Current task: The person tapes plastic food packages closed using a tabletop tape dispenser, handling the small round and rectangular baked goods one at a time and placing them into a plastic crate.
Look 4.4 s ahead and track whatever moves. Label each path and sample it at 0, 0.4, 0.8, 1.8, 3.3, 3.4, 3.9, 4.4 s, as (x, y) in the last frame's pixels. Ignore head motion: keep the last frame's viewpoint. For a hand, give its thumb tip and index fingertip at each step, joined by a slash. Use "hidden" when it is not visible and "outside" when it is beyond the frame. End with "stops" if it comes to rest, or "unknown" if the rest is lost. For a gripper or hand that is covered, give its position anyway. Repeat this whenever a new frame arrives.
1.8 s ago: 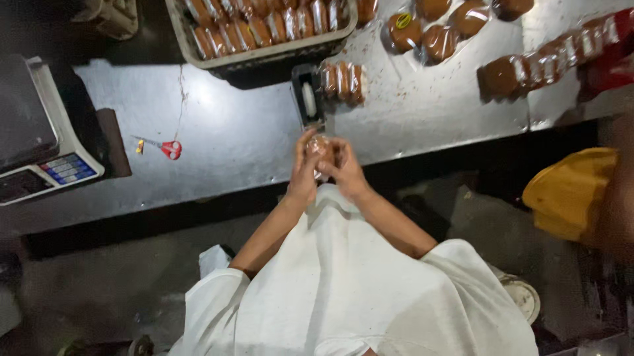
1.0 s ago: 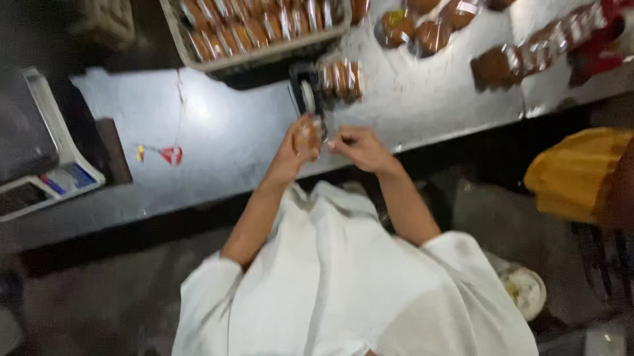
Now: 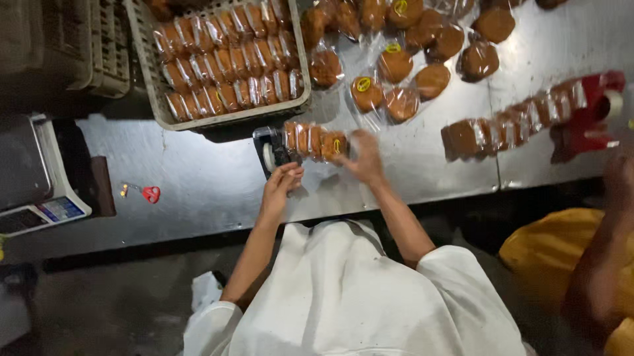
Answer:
wrapped round bun: (334, 145) (317, 147) stops
wrapped round bun: (367, 93) (357, 127) (287, 183) (290, 200) (273, 188) (269, 186) (280, 180) (308, 198)
left hand: (293, 170)/(299, 163) (331, 183)/(314, 159) (291, 185)/(280, 166) (285, 179)/(295, 170) (264, 186)/(270, 175) (264, 186)/(267, 173) (288, 195)/(279, 163) (294, 179)/(305, 169)
right hand: (336, 156)/(353, 131) (359, 115)/(366, 125) (316, 196)/(321, 173) (301, 190)/(302, 174) (297, 150)/(299, 157) (292, 158)/(295, 160) (300, 191)/(306, 192) (307, 212)/(309, 187)

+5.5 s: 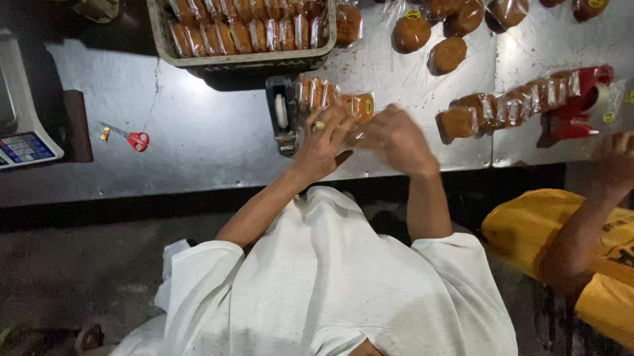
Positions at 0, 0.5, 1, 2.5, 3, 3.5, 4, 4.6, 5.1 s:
wrapped round bun: (355, 133) (314, 186) (309, 168) (291, 151) (279, 150) (311, 161) (375, 108) (373, 111) (370, 115)
wrapped round bun: (448, 54) (448, 54) (448, 54) (448, 54) (448, 54) (448, 54) (448, 54) (375, 107) (303, 159)
left hand: (347, 152)/(347, 116) (317, 200)/(316, 178) (297, 140)/(310, 136) (293, 148)/(279, 130) (272, 148)/(277, 135) (310, 173)/(316, 141) (319, 127)/(323, 120) (350, 140)/(331, 101) (308, 151)/(307, 137)
right hand: (368, 134)/(361, 128) (313, 183)/(318, 160) (338, 137)/(342, 135) (295, 163)/(301, 139) (307, 150)/(312, 149) (316, 159)/(333, 153) (372, 119)/(384, 106) (390, 105)/(391, 108) (322, 143)/(322, 144)

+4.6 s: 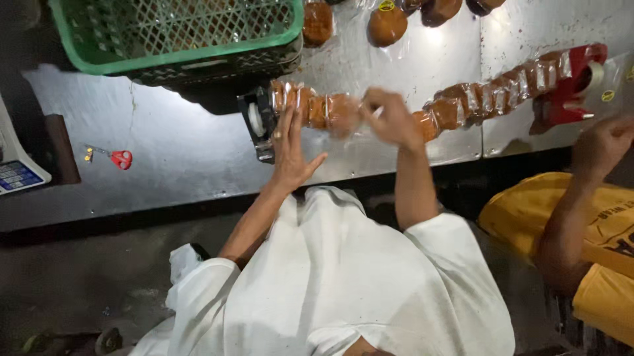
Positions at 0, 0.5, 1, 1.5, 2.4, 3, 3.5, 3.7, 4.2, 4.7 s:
wrapped round bun: (340, 119) (325, 136) (325, 136) (325, 136) (325, 136) (325, 136) (325, 136) (325, 136) (325, 136) (343, 112)
wrapped round bun: (343, 115) (270, 176) (271, 186) (285, 175) (256, 182) (262, 167) (296, 156) (308, 168) (381, 112) (365, 110)
left hand: (322, 149)/(296, 110) (277, 165)/(277, 149) (258, 166)/(269, 152) (289, 163)/(288, 163) (255, 171)/(244, 163) (257, 162)/(259, 148) (305, 169)/(296, 136) (315, 177)/(318, 153) (313, 120)/(300, 103) (338, 109)/(312, 98)
right hand: (364, 108)/(366, 110) (290, 156)/(292, 156) (279, 163)/(279, 159) (298, 155)/(302, 140) (272, 181)/(275, 155) (287, 145)/(292, 148) (303, 173)/(314, 172) (309, 170)/(327, 158) (369, 122)/(385, 109) (340, 120)/(377, 95)

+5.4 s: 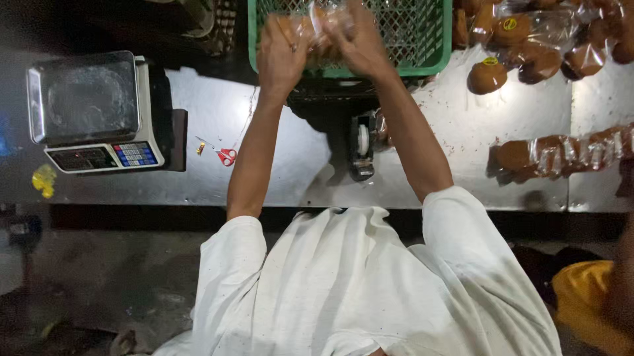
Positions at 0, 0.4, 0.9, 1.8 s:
wrapped round bun: (292, 32) (284, 88) stops
wrapped round bun: (308, 30) (300, 87) stops
wrapped round bun: (324, 27) (314, 87) stops
wrapped round bun: (340, 24) (330, 90) stops
wrapped round bun: (277, 34) (273, 91) stops
wrapped bun with yellow label: (513, 156) (513, 156) (513, 156) (486, 200)
left hand: (309, 34)/(274, 13) (338, 125)/(337, 95) (407, 154)/(418, 142) (470, 213)/(474, 178)
right hand: (328, 32)/outside (363, 117)/(382, 71) (414, 190)/(424, 195) (498, 181)/(514, 173)

